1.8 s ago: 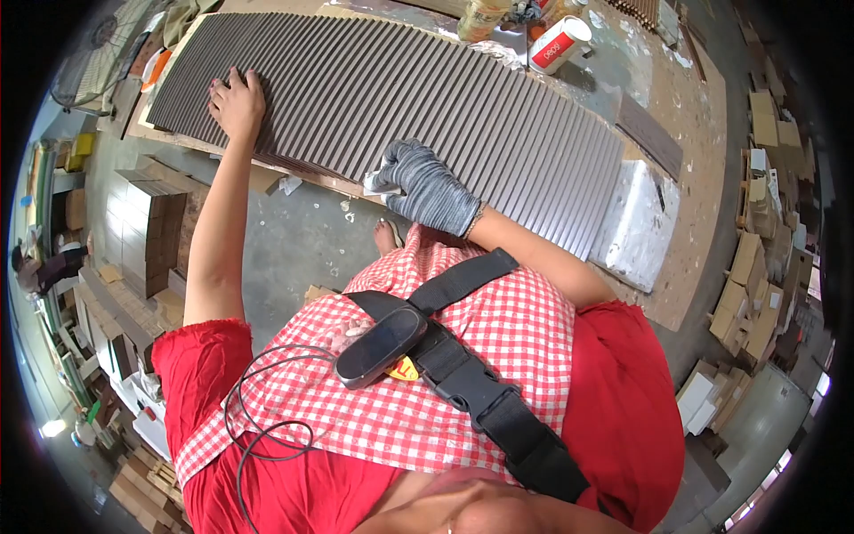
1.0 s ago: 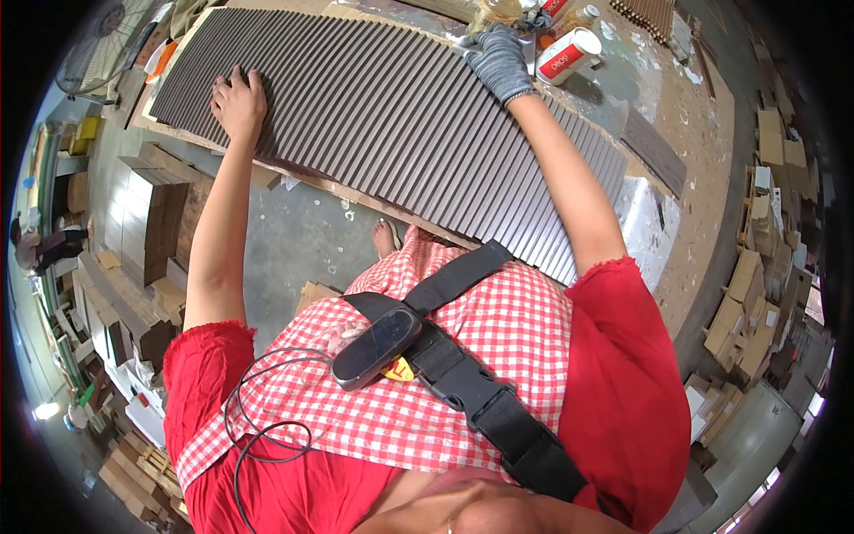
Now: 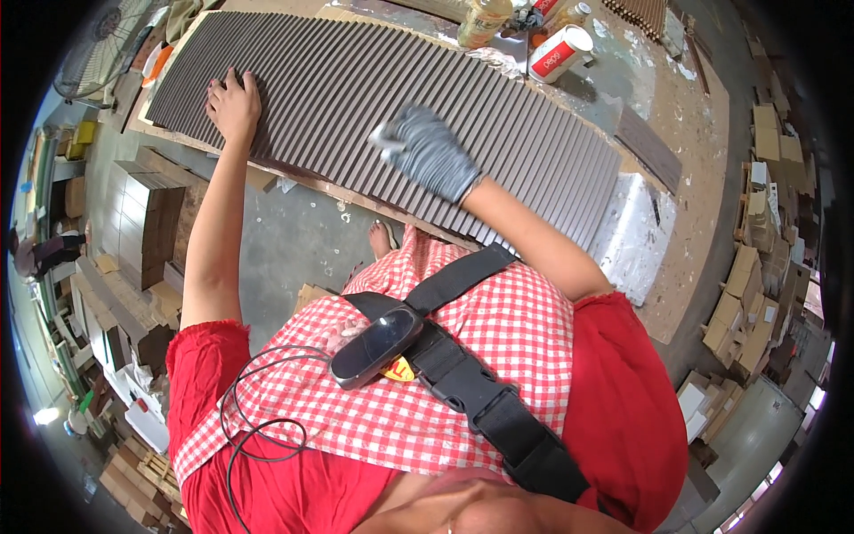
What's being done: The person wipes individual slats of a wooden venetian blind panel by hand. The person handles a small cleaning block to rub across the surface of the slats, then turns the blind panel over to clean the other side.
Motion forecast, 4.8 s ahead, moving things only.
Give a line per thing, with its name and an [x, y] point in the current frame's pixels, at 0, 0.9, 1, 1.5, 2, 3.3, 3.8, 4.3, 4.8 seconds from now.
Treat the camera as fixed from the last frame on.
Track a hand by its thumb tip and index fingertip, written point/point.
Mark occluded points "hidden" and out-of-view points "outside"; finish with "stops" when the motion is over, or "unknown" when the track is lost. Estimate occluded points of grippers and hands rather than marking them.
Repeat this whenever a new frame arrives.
small grey cleaning block: [380, 138] [363, 161] [352, 184] [422, 73] [460, 32] [355, 206] [363, 218] [363, 205] [461, 155]
right hand: [386, 153]/[383, 142] [373, 174]/[364, 162] [364, 197]/[360, 183] [422, 88]/[420, 76] [454, 33]/[468, 23] [364, 215]/[357, 204] [370, 229]/[366, 215] [366, 216]/[366, 198] [464, 162]/[454, 142]

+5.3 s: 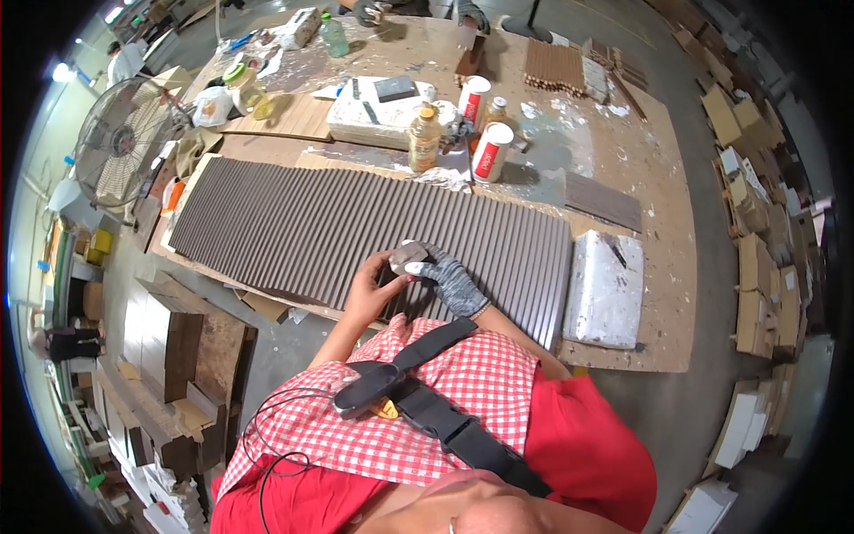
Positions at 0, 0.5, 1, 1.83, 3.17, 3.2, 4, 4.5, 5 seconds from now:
small grey cleaning block: [408, 256] [397, 247] [375, 259] [394, 233] [375, 240] [376, 241] [406, 232] [399, 226] [385, 228]
red and white Pepsi cup: [491, 152] [491, 152] [472, 160] [398, 212] [383, 204] stops
thin metal scraper blade: [618, 254] [618, 254] [618, 254] [618, 254] hidden hidden hidden hidden [503, 168]
left hand: [407, 280]/[398, 256] [395, 265]/[389, 239] [372, 279]/[366, 251] [388, 254]/[381, 228] [371, 260]/[361, 238] [371, 260]/[362, 238] [401, 250]/[396, 225] [394, 248]/[387, 223] [380, 249]/[371, 224]
right hand: [410, 269]/[405, 246] [500, 139]/[525, 114] [479, 154]/[490, 126] [438, 207]/[433, 201] [550, 200]/[550, 197] [543, 196]/[542, 193] [509, 159]/[514, 158] [513, 164]/[511, 165] [509, 171]/[507, 171]

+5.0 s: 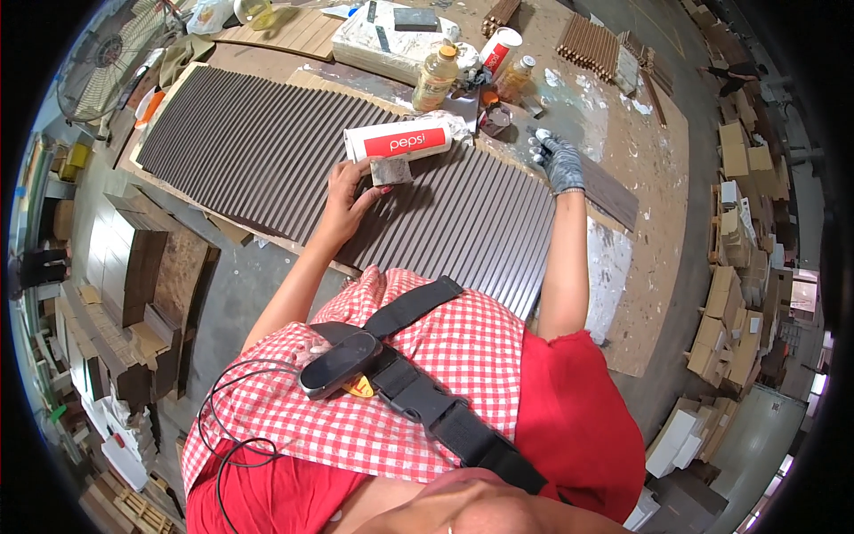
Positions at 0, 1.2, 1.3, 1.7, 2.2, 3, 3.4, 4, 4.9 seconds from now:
small grey cleaning block: [391, 170] [389, 174] [390, 173] [390, 171] [387, 172] [388, 174] [383, 175] [378, 167] [370, 180]
thin metal scraper blade: [534, 131] [420, 191] [426, 184] [432, 182] [424, 182] [421, 188] [422, 196] [415, 179] [363, 191]
left hand: [379, 193]/[374, 162] [381, 196]/[377, 165] [379, 192]/[376, 163] [380, 192]/[374, 161] [375, 194]/[372, 161] [377, 196]/[371, 163] [371, 196]/[365, 166] [370, 192]/[365, 159] [356, 206]/[349, 170]
right hand: [540, 136]/[537, 135] [427, 221]/[428, 214] [434, 211]/[436, 204] [441, 210]/[444, 203] [444, 188]/[441, 187] [422, 219]/[429, 212] [424, 224]/[430, 217] [438, 186]/[438, 184] [400, 212]/[405, 206]

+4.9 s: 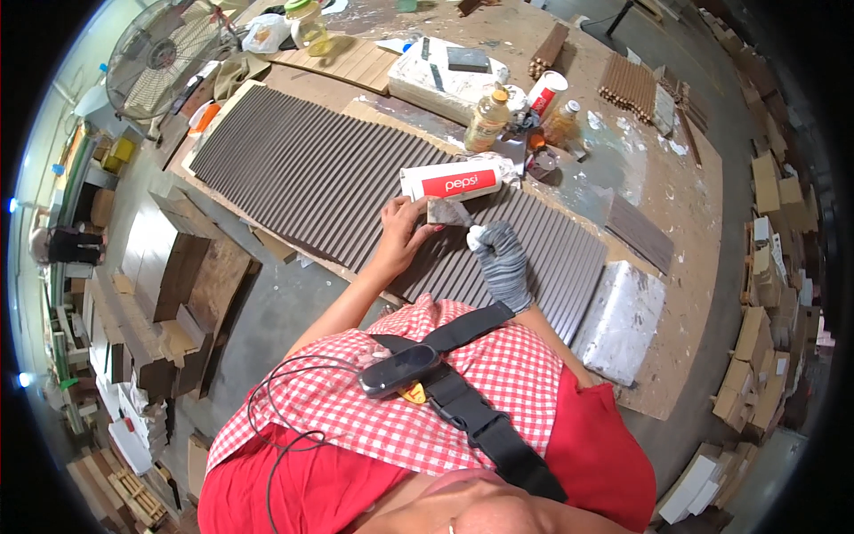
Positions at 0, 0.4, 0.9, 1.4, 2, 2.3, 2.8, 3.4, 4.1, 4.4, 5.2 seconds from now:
small grey cleaning block: [446, 211] [455, 208] [470, 213] [475, 213] [472, 206] [477, 205] [460, 207] [457, 208] [463, 207] [467, 208] [471, 206]
thin metal scraper blade: [463, 218] [476, 224] [496, 224] [537, 190] [569, 163] [551, 173] [497, 204] [480, 227] [496, 220] [498, 220] [512, 217]
left hand: [431, 231]/[429, 200] [442, 227]/[440, 197] [456, 231]/[459, 201] [459, 232]/[460, 202] [462, 223]/[460, 195] [466, 221]/[464, 193] [449, 224]/[446, 195] [445, 225]/[442, 198] [451, 224]/[451, 196] [456, 224]/[457, 196] [460, 222]/[458, 196]
right hand: [470, 240]/[476, 235] [485, 251]/[489, 250] [515, 232]/[514, 229] [576, 159]/[579, 160] [580, 168]/[577, 169] [593, 181]/[593, 181] [515, 220]/[515, 217] [489, 253]/[494, 250] [514, 229]/[511, 227] [513, 229]/[512, 228] [515, 244]/[520, 240]

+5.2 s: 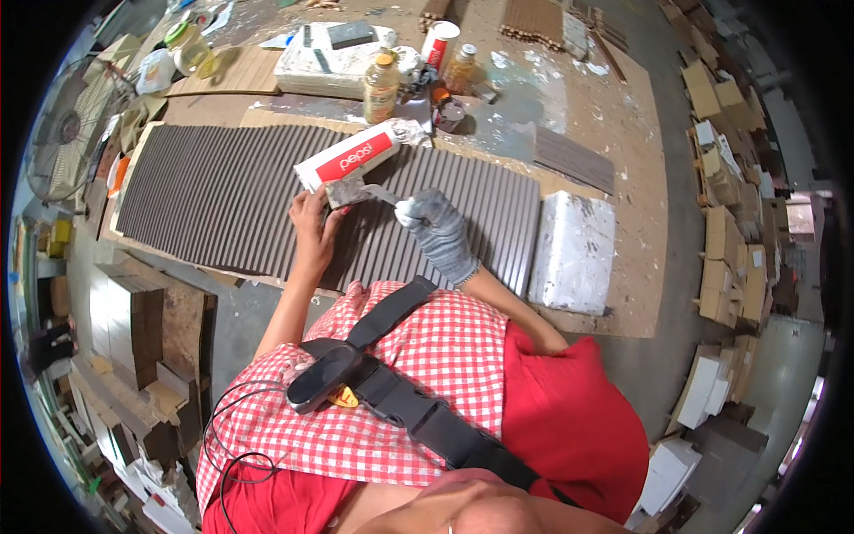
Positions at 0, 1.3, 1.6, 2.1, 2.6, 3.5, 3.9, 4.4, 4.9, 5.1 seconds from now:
small grey cleaning block: [346, 192] [424, 206] [380, 196] [259, 169] [262, 148] [278, 219] [334, 212] [356, 200] [368, 164] [336, 164]
red and white Pepsi cup: [348, 159] [459, 175] [442, 146] [491, 87] [464, 94] [218, 314] stops
thin metal scraper blade: [380, 194] [604, 230] [604, 230] [604, 230] [604, 230] [604, 230] [604, 230] [604, 230] hidden hidden
left hand: [339, 213]/[327, 186] [409, 225]/[409, 194] [367, 213]/[363, 180] [254, 186]/[251, 176] [260, 164]/[252, 150] [273, 232]/[274, 218] [326, 229]/[325, 210] [347, 224]/[341, 195] [258, 222]/[263, 208] [225, 224]/[202, 213]
right hand: [400, 221]/[402, 215] [497, 198]/[515, 162] [483, 158]/[493, 133] [497, 88]/[526, 72] [483, 84]/[506, 61] [334, 232]/[334, 212] [341, 230]/[335, 221] [367, 208]/[360, 198] [385, 158]/[364, 159] [353, 157]/[339, 159]

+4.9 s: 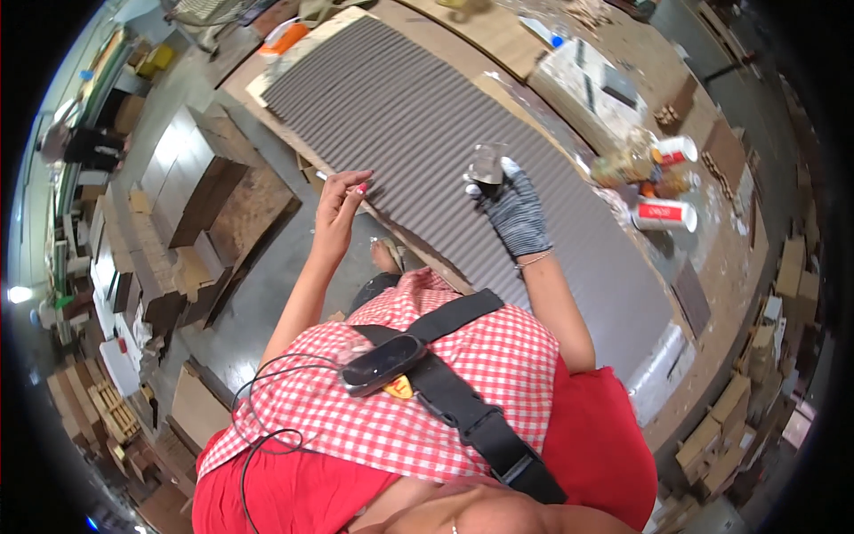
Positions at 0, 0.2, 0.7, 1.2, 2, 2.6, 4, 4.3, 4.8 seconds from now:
small grey cleaning block: [487, 164] [451, 154] [337, 109] [282, 133] [326, 112] [361, 98] [309, 139] [322, 136] [344, 118]
left hand: [360, 191]/[367, 178] [313, 183]/[288, 166] [228, 108]/[225, 112] [256, 108]/[255, 110] [272, 109]/[268, 112] [282, 109]/[280, 111] stops
right hand: [507, 163]/[482, 158] [472, 153]/[452, 151] [347, 113]/[345, 103] [291, 143]/[289, 125] [332, 121]/[333, 107] [362, 106]/[366, 93] [318, 143]/[320, 130] [332, 147]/[330, 133] [350, 129]/[352, 116]

